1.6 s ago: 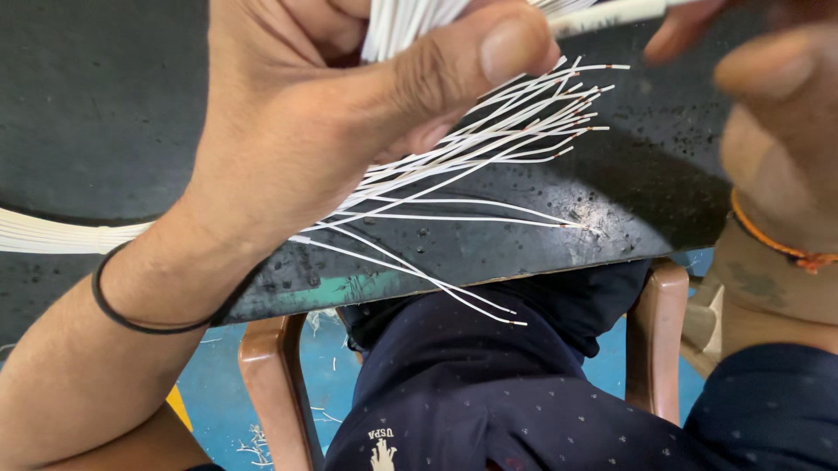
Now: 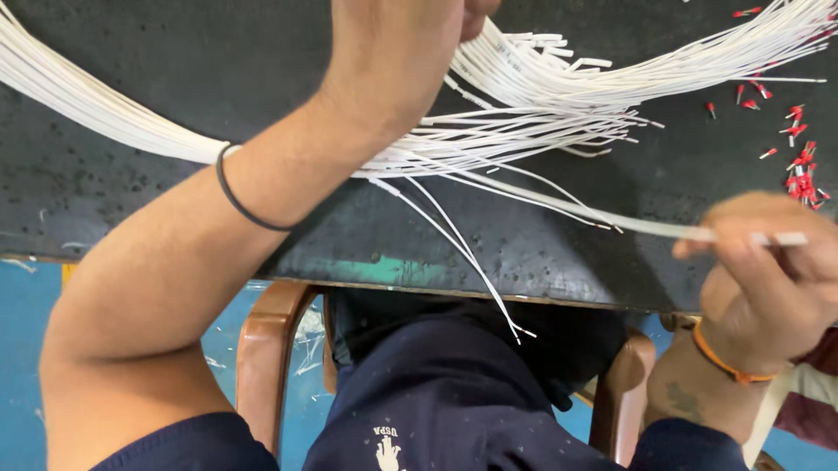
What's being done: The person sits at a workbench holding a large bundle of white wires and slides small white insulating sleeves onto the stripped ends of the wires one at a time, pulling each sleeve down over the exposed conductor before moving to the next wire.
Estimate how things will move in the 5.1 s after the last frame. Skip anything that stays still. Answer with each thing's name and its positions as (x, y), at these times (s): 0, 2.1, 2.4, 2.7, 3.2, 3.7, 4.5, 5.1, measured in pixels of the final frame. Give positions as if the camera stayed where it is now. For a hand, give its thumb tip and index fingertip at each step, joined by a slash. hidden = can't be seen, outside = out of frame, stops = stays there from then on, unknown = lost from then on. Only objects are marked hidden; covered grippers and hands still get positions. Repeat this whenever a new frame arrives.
bundle of white wires: hidden outside outside outside outside (516, 19) (532, 26) (531, 29)
small white sleeve: hidden hidden hidden (677, 151) (681, 194) (783, 85) (746, 76) (750, 79)
single white wire: hidden hidden hidden hidden hidden (664, 47) (702, 70) (698, 75)

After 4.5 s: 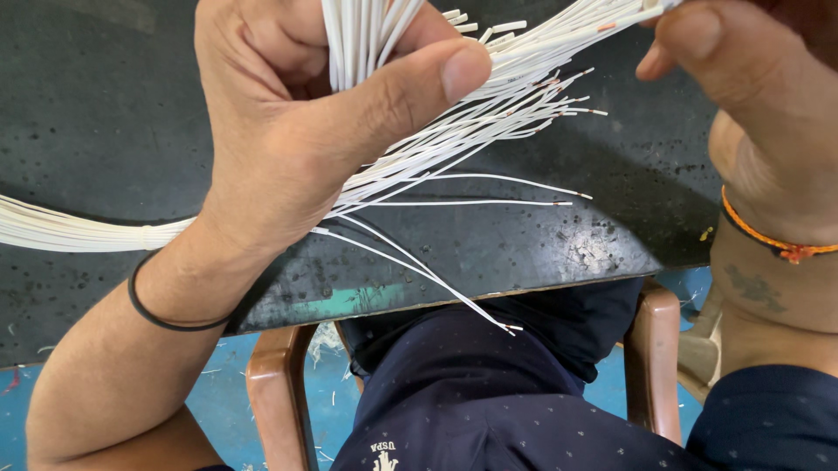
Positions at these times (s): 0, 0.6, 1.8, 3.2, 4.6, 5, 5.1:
bundle of white wires: (363, 42) (363, 45) (379, 54) (379, 46) hidden hidden hidden
small white sleeve: (668, 3) (673, 6) (633, 52) (697, 69) hidden hidden hidden
single white wire: (570, 37) (567, 42) (557, 66) (533, 98) (398, 94) (481, 52) (471, 59)
left hand: (458, 71)/(445, 84) (457, 69)/(441, 87) (470, 80)/(456, 86) (446, 16)/(463, 75) unknown
right hand: (656, 86)/(671, 64) (662, 80)/(671, 62) (667, 81)/(667, 68) (639, 75)/(633, 68) outside outside/(620, 3) outside/(624, 6)

